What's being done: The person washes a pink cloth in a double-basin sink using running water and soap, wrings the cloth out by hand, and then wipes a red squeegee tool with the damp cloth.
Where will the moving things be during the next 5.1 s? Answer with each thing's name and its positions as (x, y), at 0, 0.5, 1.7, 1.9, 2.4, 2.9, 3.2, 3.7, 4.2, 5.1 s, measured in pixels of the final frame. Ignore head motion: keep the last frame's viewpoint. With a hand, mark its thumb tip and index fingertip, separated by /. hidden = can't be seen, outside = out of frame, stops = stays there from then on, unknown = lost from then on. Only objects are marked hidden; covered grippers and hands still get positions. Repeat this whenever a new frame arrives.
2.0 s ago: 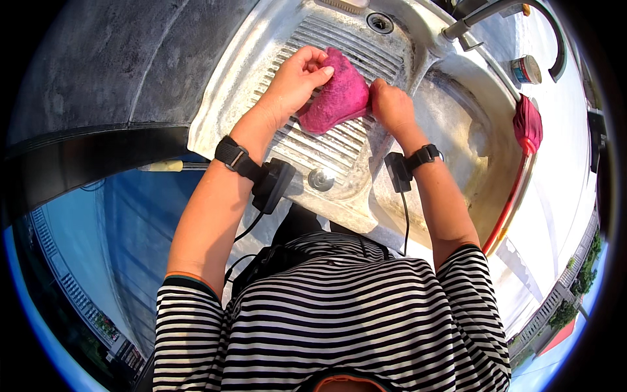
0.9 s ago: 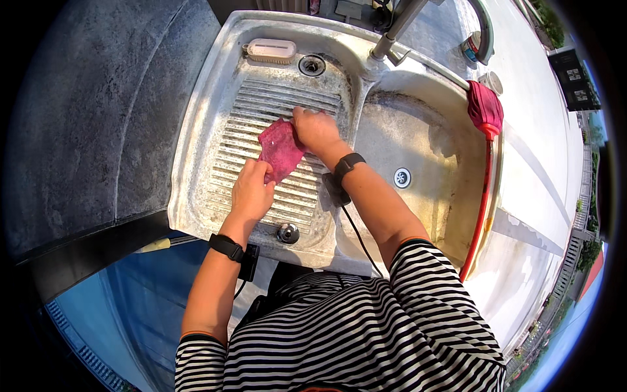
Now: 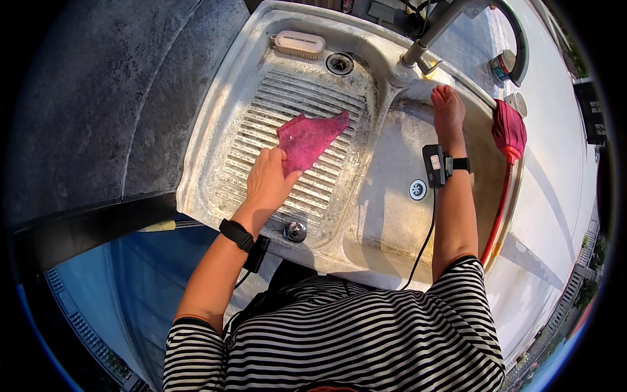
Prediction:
pink cloth: (309, 139) (309, 167) (314, 143) (318, 149) (324, 144) (320, 152) (329, 146) (323, 174) (312, 163) (331, 169)
left hand: (293, 174)/(285, 155) (300, 183)/(301, 158) (305, 149)/(306, 127) (302, 155)/(305, 138) (307, 153)/(301, 151) (310, 156)/(302, 141) (310, 151)/(307, 141) (332, 178)/(311, 147) (326, 186)/(306, 154) (334, 180)/(312, 150)
right hand: (444, 87)/(441, 82) (315, 175)/(313, 152) (321, 154)/(316, 127) (333, 156)/(327, 138) (358, 137)/(358, 131) (345, 128)/(352, 123) (362, 125)/(366, 126) (312, 153)/(324, 149) (306, 168)/(318, 164) (306, 140)/(317, 136)

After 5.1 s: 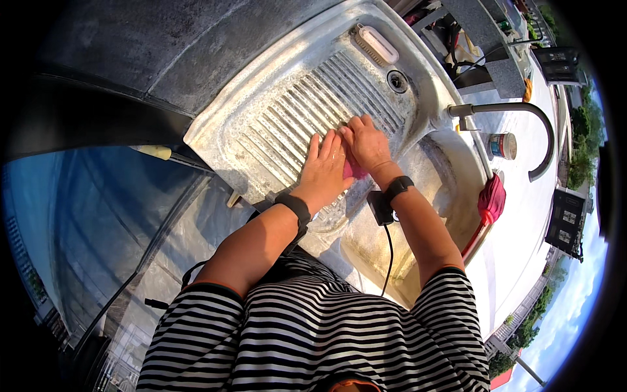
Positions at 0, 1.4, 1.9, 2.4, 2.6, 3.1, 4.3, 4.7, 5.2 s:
pink cloth: (353, 165) (355, 160) (345, 139) (356, 140) (343, 153) (338, 156) (355, 125) (342, 141) (336, 141)
left hand: (351, 176)/(343, 141) (349, 169)/(346, 142) (337, 167)/(346, 143) (343, 158)/(347, 130) (337, 156)/(345, 127) (336, 157)/(345, 131) (351, 120)/(358, 106) (338, 152)/(349, 133) (336, 152)/(344, 132)
right hand: (344, 130)/(353, 131) (360, 120)/(368, 128) (336, 175)/(344, 150) (343, 166)/(347, 141) (345, 164)/(345, 140) (340, 168)/(346, 141) (359, 124)/(367, 105) (345, 154)/(353, 133) (341, 155)/(348, 133)

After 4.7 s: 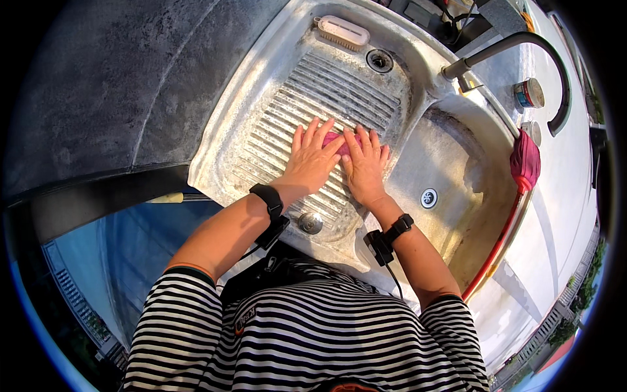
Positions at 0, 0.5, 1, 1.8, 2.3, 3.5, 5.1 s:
pink cloth: (340, 143) (334, 145) (339, 158) (353, 120) (350, 128) (356, 143) (354, 136)
left hand: (339, 155)/(346, 133) (337, 156)/(340, 133) (339, 163)/(342, 136) (357, 131)/(349, 102) (362, 150)/(352, 110) (355, 153)/(355, 121) (355, 137)/(357, 113)
right hand: (347, 156)/(349, 132) (342, 157)/(343, 133) (344, 162)/(346, 136) (355, 119)/(361, 99) (352, 134)/(358, 106) (457, 91)/(460, 87) (365, 124)/(370, 124)

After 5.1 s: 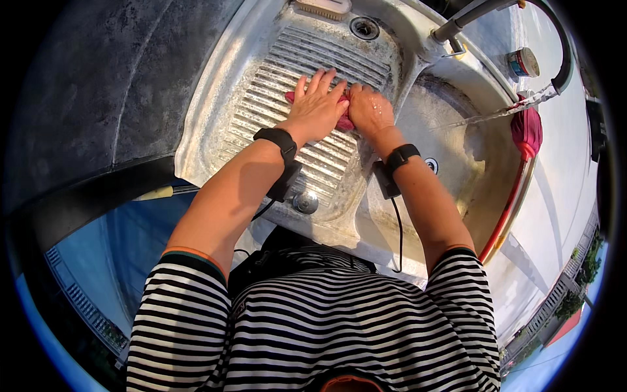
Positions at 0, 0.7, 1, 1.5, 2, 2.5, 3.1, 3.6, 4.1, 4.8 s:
pink cloth: (342, 110) (357, 128) (441, 135) (445, 133) (449, 132) (425, 132) (417, 142) (419, 134) (436, 149) (346, 139)
left hand: (343, 110)/(343, 86) (349, 117)/(336, 88) (384, 126)/(383, 110) (437, 122)/(433, 102) (443, 129)/(442, 114) (433, 110)/(426, 107) (419, 123)/(423, 129) (423, 95)/(415, 103) (420, 120)/(424, 129) (354, 160)/(341, 111)
right hand: (352, 96)/(358, 96) (370, 118)/(383, 130) (446, 125)/(446, 124) (454, 115)/(455, 108) (455, 113)/(456, 100) (439, 127)/(432, 133) (428, 119)/(419, 129) (438, 110)/(433, 118) (445, 132)/(446, 137) (340, 153)/(349, 119)

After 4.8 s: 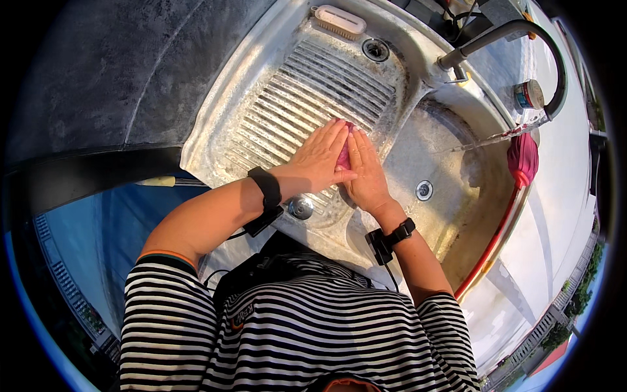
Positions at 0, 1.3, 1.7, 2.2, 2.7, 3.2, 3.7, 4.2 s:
pink cloth: (346, 152) (396, 137) (445, 151) (428, 149) (424, 165) (431, 156) (439, 198) hidden
left hand: (352, 172)/(344, 125) (404, 118)/(400, 123) (439, 152)/(430, 133) (422, 125)/(434, 146) (428, 151)/(422, 147) (437, 136)/(438, 124) (419, 131)/(426, 144) (419, 143)/(424, 159)
right hand: (339, 165)/(351, 133) (398, 145)/(404, 132) (455, 144)/(454, 143) (429, 148)/(432, 153) (442, 147)/(435, 155) (440, 155)/(437, 151) (436, 145)/(425, 157) (428, 150)/(419, 159)

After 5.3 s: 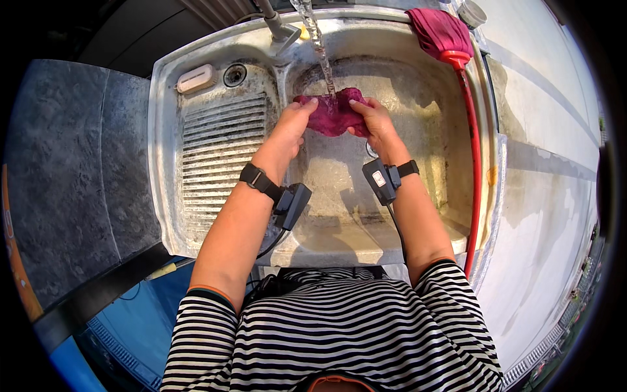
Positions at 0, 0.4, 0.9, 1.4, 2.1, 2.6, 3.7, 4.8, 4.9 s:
pink cloth: (332, 113) (322, 122) (339, 127) (330, 111) (318, 127) (343, 130) (329, 119) (338, 135) (335, 116)
left hand: (315, 96)/(313, 104) (316, 102)/(338, 112) (334, 113)/(328, 110) (322, 108)/(316, 78) (311, 97)/(335, 104) (324, 105)/(329, 104) (306, 94)/(310, 98) (319, 84)/(322, 96) (329, 86)/(326, 97)
right hand: (349, 103)/(349, 103) (306, 119)/(322, 126) (350, 110)/(357, 118) (347, 112)/(339, 97) (316, 108)/(323, 121) (357, 114)/(362, 117) (338, 113)/(342, 107) (325, 119)/(332, 98) (324, 125)/(332, 99)

